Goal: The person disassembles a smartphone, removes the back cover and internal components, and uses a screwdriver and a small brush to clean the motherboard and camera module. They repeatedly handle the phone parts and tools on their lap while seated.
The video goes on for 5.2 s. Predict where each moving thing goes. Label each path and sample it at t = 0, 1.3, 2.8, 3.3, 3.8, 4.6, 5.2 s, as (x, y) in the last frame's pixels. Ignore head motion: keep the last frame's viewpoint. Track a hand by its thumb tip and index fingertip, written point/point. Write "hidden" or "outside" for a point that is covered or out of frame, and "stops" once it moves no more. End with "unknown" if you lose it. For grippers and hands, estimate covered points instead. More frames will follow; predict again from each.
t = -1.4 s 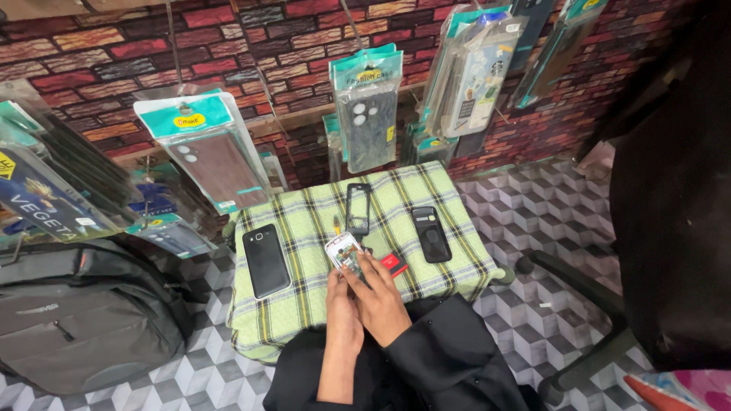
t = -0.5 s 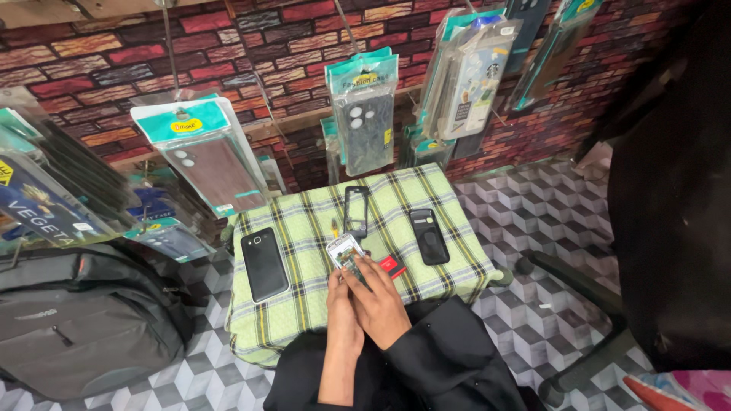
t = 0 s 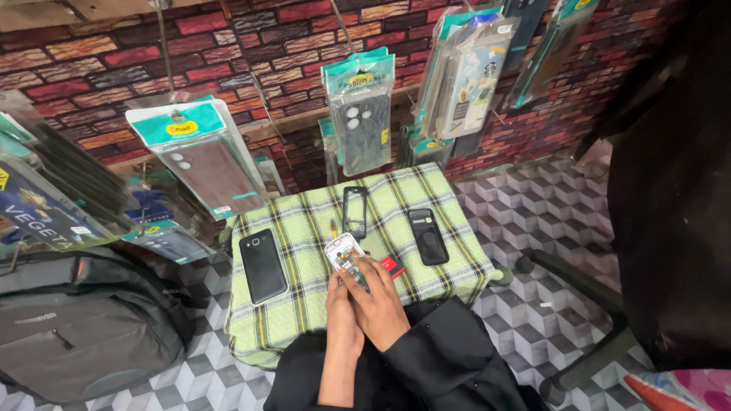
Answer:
white opened phone with exposed circuit board: (349, 261) (344, 272) (331, 282) (330, 281) (333, 279) (329, 279) (322, 278)
black phone housing frame: (354, 211) (354, 211) (354, 211) (358, 208) (370, 197) (365, 256) (364, 260)
left hand: (344, 281)/(349, 264) (350, 283)/(347, 264) (331, 287)/(329, 273) (332, 285)/(330, 274) (333, 283)/(331, 271) (329, 281)/(325, 269) (322, 282)/(318, 267)
right hand: (354, 296)/(344, 269) (365, 281)/(351, 260) (374, 255)/(361, 236) (365, 239)/(357, 216) (357, 223)/(369, 210) (354, 270)/(357, 247) (359, 285)/(361, 257)

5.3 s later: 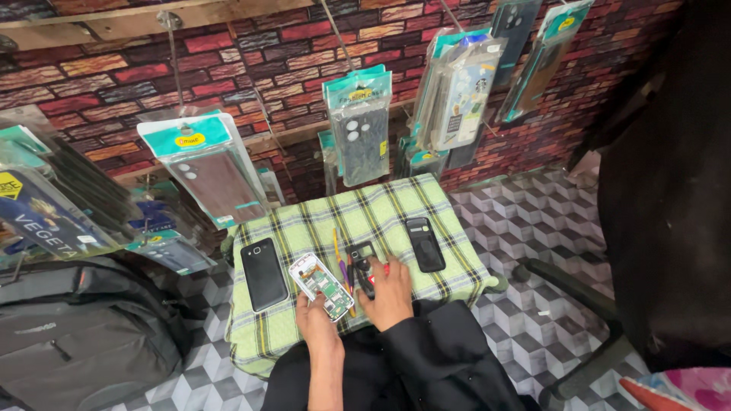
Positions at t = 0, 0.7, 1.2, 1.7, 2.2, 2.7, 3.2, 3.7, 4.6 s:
white opened phone with exposed circuit board: (321, 288) (334, 284) (342, 282) (336, 286) (331, 287) (333, 290) (341, 290) (350, 293) (348, 290)
black phone housing frame: (364, 268) (370, 267) (351, 282) (381, 260) (380, 240) stops
small black speaker module: (362, 265) (362, 265) (362, 265) (362, 265) (362, 265) (360, 256) (359, 248) (349, 260) (343, 261)
left hand: (321, 291)/(317, 277) (321, 284)/(328, 276) (327, 283)/(335, 272) (335, 291)/(334, 276) (330, 293)/(326, 281) (333, 296)/(328, 282) (339, 295)/(337, 282) (346, 296)/(347, 284) (345, 295)/(347, 283)
right hand: (362, 291)/(373, 257) (388, 281)/(376, 269) (347, 310)/(363, 272) (376, 284)/(391, 256) (377, 263)/(376, 226) (367, 271)/(366, 261) (369, 245)/(361, 243) (358, 259)/(348, 250) (374, 262)/(379, 237)

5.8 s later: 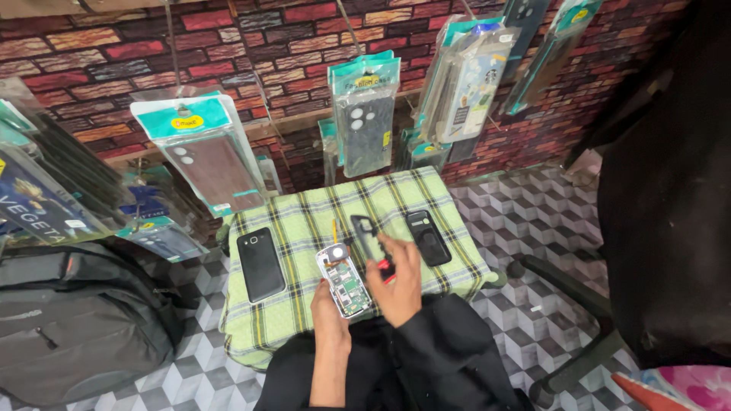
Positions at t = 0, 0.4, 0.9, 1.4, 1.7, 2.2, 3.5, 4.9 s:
white opened phone with exposed circuit board: (344, 281) (343, 278) (343, 279) (343, 278) (343, 276) (343, 281) (363, 291) (362, 289)
black phone housing frame: (371, 245) (347, 277) (343, 278) (343, 276) (343, 275) (343, 280) (364, 288) (364, 287)
small black speaker module: (336, 252) (341, 251) (336, 254) (337, 252) (338, 252) (339, 256) (365, 263) (365, 261)
left hand: (326, 280)/(338, 269) (326, 279)/(340, 270) (326, 279)/(338, 271) (328, 282)/(338, 268) (331, 277)/(340, 273) (334, 280)/(343, 275) (346, 283)/(361, 282) (343, 283)/(356, 278)
right hand: (371, 265)/(381, 237) (343, 297)/(354, 265) (338, 302)/(350, 267) (339, 301)/(353, 266) (340, 307)/(352, 268) (359, 287)/(360, 261) (370, 268)/(372, 247) (368, 273)/(370, 245)

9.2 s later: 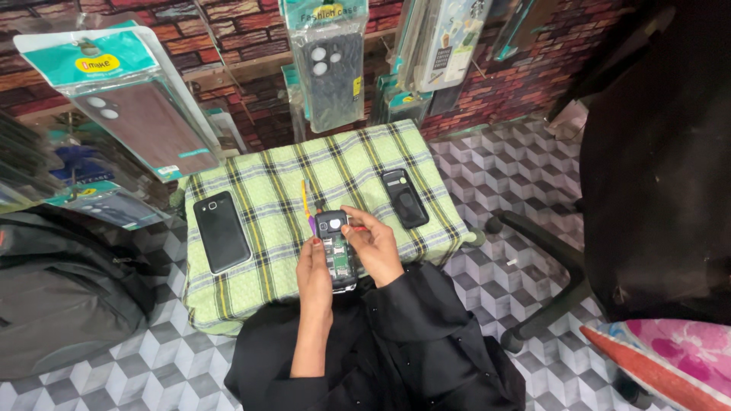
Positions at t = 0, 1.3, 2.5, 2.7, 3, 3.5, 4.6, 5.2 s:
black phone housing frame: (336, 251) (339, 244) (356, 266) (362, 266) (365, 253) (368, 253) (341, 256) (339, 257)
small black speaker module: (335, 224) (319, 223) (332, 222) (332, 221) (331, 222) (323, 222) (339, 228) (340, 231)
right hand: (342, 229)/(340, 207) (345, 232)/(347, 201) (358, 232)/(333, 222) (365, 230)/(342, 227) (381, 213)/(351, 215) (382, 219)/(366, 215) (346, 229)/(346, 213) (343, 232)/(344, 218)

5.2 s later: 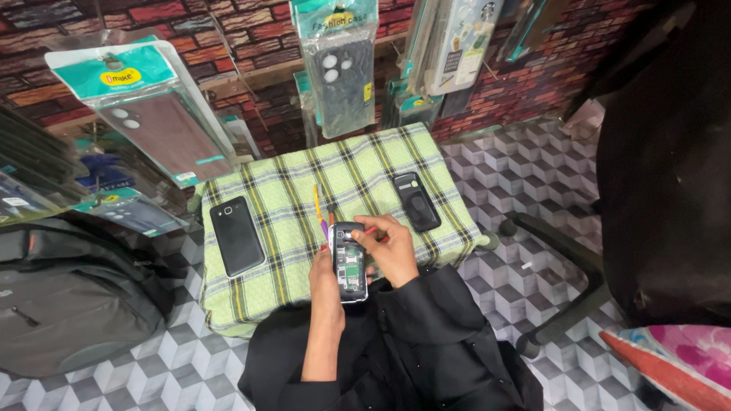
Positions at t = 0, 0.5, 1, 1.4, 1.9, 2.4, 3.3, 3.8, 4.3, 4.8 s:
small black speaker module: (352, 234) hidden hidden hidden hidden hidden (339, 236) (339, 237) (345, 242) (345, 248)
left hand: (324, 248)/(347, 242) (332, 248)/(343, 240) (337, 249)/(346, 239) (336, 251)/(335, 240) (336, 249)/(333, 235) (332, 248)/(332, 234) (324, 247)/(335, 247) (324, 247)/(333, 247) (331, 252)/(333, 245) (335, 258)/(333, 236)

